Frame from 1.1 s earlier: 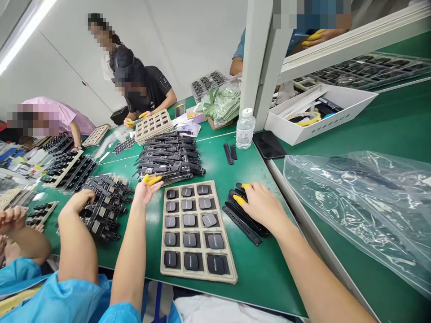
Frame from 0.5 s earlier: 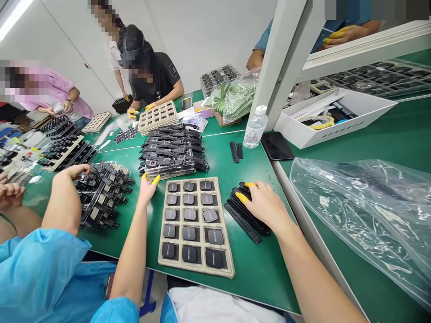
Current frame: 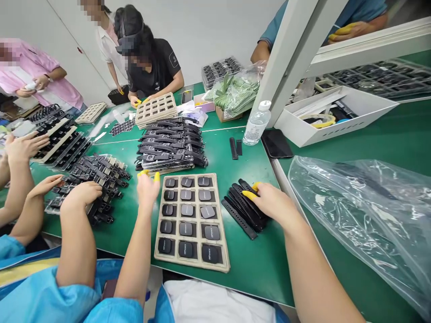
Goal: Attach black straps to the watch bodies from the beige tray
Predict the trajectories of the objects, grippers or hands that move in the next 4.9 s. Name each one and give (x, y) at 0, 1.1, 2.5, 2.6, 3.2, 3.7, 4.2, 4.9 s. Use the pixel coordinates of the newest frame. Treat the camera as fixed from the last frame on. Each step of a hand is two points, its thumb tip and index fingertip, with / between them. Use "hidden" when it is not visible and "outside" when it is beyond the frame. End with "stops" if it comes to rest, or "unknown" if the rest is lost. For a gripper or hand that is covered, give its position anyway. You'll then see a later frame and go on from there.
black square watch body: (205, 181) (209, 184) (214, 189) (215, 190) (215, 191) (213, 192) (206, 190) (194, 178)
black perforated watch strap: hidden (213, 195) (222, 201) (223, 201) (222, 200) (219, 203) (220, 211) (212, 201)
black buckle watch strap: hidden hidden hidden hidden hidden hidden (225, 218) (229, 203)
left hand: (161, 176)/(154, 174) (213, 191)/(212, 184) (211, 195)/(220, 187) (212, 196)/(219, 191) (211, 196)/(218, 192) (213, 200)/(217, 193) (216, 196)/(217, 190) (201, 177)/(202, 172)
right hand: (247, 192)/(254, 196) (224, 187)/(219, 194) (218, 190)/(222, 200) (219, 190)/(223, 200) (218, 191)/(222, 200) (215, 192)/(221, 202) (217, 194)/(220, 206) (219, 194)/(225, 196)

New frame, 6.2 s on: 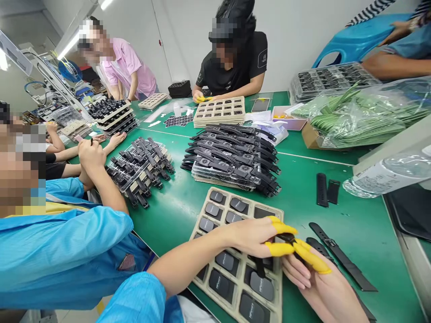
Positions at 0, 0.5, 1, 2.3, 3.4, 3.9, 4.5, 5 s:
black square watch body: (286, 237) (263, 212) stops
black square watch body: (239, 205) hidden hidden (274, 235) (277, 235) (227, 190) (275, 234) (275, 237)
black perforated watch strap: (260, 266) (246, 199) (250, 198) (244, 194) stops
black buckle watch strap: (301, 254) (286, 230) (295, 232) stops
black perforated watch strap: hidden hidden hidden (293, 265) (300, 260) (249, 223) (270, 261) (270, 268)
black buckle watch strap: hidden hidden hidden hidden hidden (306, 265) (300, 260) (297, 260)
left hand: (293, 251)/(301, 238) (234, 196)/(242, 199) (246, 201)/(245, 199) (261, 237)/(294, 237) (275, 240)/(289, 232) (244, 192)/(236, 189) (268, 235)/(290, 234) (272, 246)/(289, 240)
right hand: (297, 247)/(299, 264) (298, 239)/(292, 233) (337, 246)/(338, 241) (280, 243)/(275, 250) (292, 241)/(289, 252) (284, 240)/(281, 253) (285, 241)/(282, 249) (284, 243)/(286, 257)

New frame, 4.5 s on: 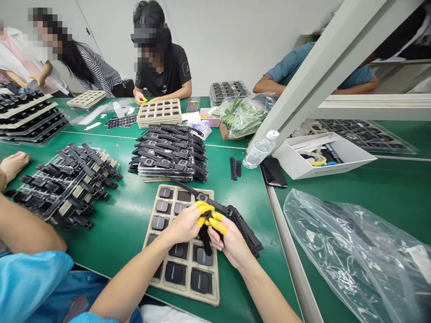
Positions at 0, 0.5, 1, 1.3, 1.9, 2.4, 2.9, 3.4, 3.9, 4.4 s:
black square watch body: (207, 214) (208, 216) (209, 217) (199, 209) (186, 195) stops
black square watch body: (166, 193) (166, 193) (166, 193) (166, 193) hidden hidden (195, 202) (197, 206) (202, 211) (207, 209)
black perforated watch strap: (205, 238) (206, 244) (203, 245) (187, 203) (175, 188) (168, 185) stops
black buckle watch strap: (218, 229) (217, 230) (220, 229) (218, 221) (202, 204) (205, 204) (205, 204) (205, 204) hidden hidden
black perforated watch strap: hidden hidden hidden hidden hidden hidden hidden (249, 203) (216, 224) (217, 225)
left hand: (202, 217)/(215, 210) (206, 225)/(216, 215) (207, 225)/(217, 214) (187, 207)/(196, 199) (175, 189)/(176, 190) (166, 196)/(165, 197) (198, 205)/(198, 202) (203, 210)/(202, 206) (201, 214)/(205, 207) (202, 213)/(213, 204)
right hand: (210, 218)/(211, 224) (210, 219)/(215, 229) (211, 217)/(213, 226) (210, 219)/(208, 220) (209, 208)/(205, 201) (244, 223)/(249, 228) (237, 218)/(239, 221) (258, 203)/(253, 202) (207, 217)/(214, 221) (214, 219)/(213, 218)

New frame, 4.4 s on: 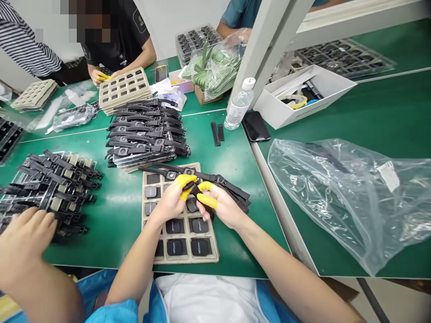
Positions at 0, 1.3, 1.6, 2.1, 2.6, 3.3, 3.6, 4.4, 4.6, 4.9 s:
black square watch body: (189, 187) (195, 190) (194, 192) (183, 193) (188, 189) (195, 194) (195, 197) (196, 193) (197, 193) (192, 187)
black perforated watch strap: (203, 199) (206, 204) (203, 208) (200, 213) (192, 217) (195, 222) hidden hidden hidden (181, 186)
black buckle watch strap: hidden hidden hidden hidden (210, 203) (210, 199) (209, 202) (201, 200) (201, 199) (200, 195)
left hand: (188, 191)/(197, 180) (190, 194)/(201, 184) (192, 198)/(200, 189) (194, 193)/(190, 189) (193, 189)/(198, 182) (194, 198)/(203, 185) (194, 202)/(200, 190) (192, 198)/(201, 186) (192, 197)/(202, 187) (177, 189)/(182, 171)
right hand: (197, 195)/(199, 193) (200, 190)/(202, 197) (197, 192)/(203, 202) (197, 193)/(201, 207) (195, 194)/(198, 201) (197, 192)/(206, 202) (194, 194)/(202, 201) (197, 194)/(203, 197) (196, 194)/(202, 197) (194, 199)/(194, 196)

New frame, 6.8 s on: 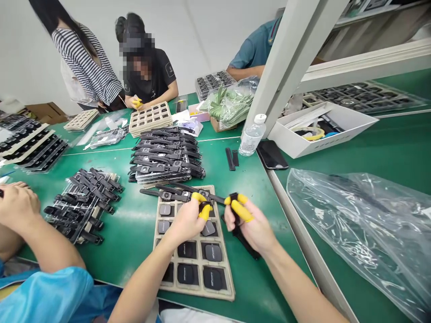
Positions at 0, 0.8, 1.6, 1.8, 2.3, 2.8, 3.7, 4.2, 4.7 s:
black square watch body: (204, 205) (211, 208) (192, 199) (171, 190) (209, 210) (210, 209) (203, 202) (207, 207) (207, 207)
black perforated watch strap: (241, 226) (222, 220) (208, 212) (192, 204) (216, 235) (212, 231) (188, 196) stops
black buckle watch strap: (249, 246) hidden hidden (218, 229) (220, 225) (220, 219) (217, 207) (223, 213) (223, 213)
left hand: (206, 208)/(206, 206) (206, 213)/(217, 200) (197, 201)/(194, 196) (173, 186)/(167, 187) (204, 214)/(217, 204) (207, 214)/(217, 203) (178, 197)/(183, 196) (183, 206)/(181, 205) (179, 202)/(181, 202)
right hand: (232, 202)/(228, 205) (215, 212)/(219, 218) (208, 212)/(210, 223) (207, 217)/(211, 230) (208, 216)/(211, 220) (213, 212)/(217, 216) (224, 210)/(229, 218) (251, 207)/(252, 205) (259, 204)/(258, 203)

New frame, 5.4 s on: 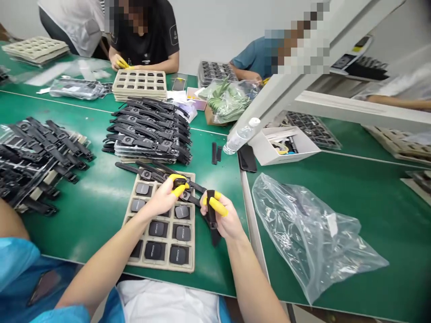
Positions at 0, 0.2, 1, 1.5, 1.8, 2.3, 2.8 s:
black square watch body: (180, 183) (188, 194) (192, 196) (192, 196) (171, 180) (190, 195) (190, 197)
black perforated watch strap: (211, 208) (195, 211) (200, 209) (200, 212) (186, 199) (186, 220) (187, 218)
black buckle watch strap: (214, 233) hidden hidden hidden (197, 214) (198, 213) (199, 208)
left hand: (186, 187)/(186, 182) (185, 198)/(197, 189) (188, 201)/(200, 191) (188, 202)/(197, 192) (176, 181)/(175, 177) (184, 200)/(199, 192) (183, 198)/(200, 192)
right hand: (208, 199)/(206, 200) (191, 201)/(190, 206) (197, 197)/(199, 208) (196, 198)/(196, 207) (191, 201)/(188, 211) (188, 203)/(191, 208) (193, 201)/(192, 206)

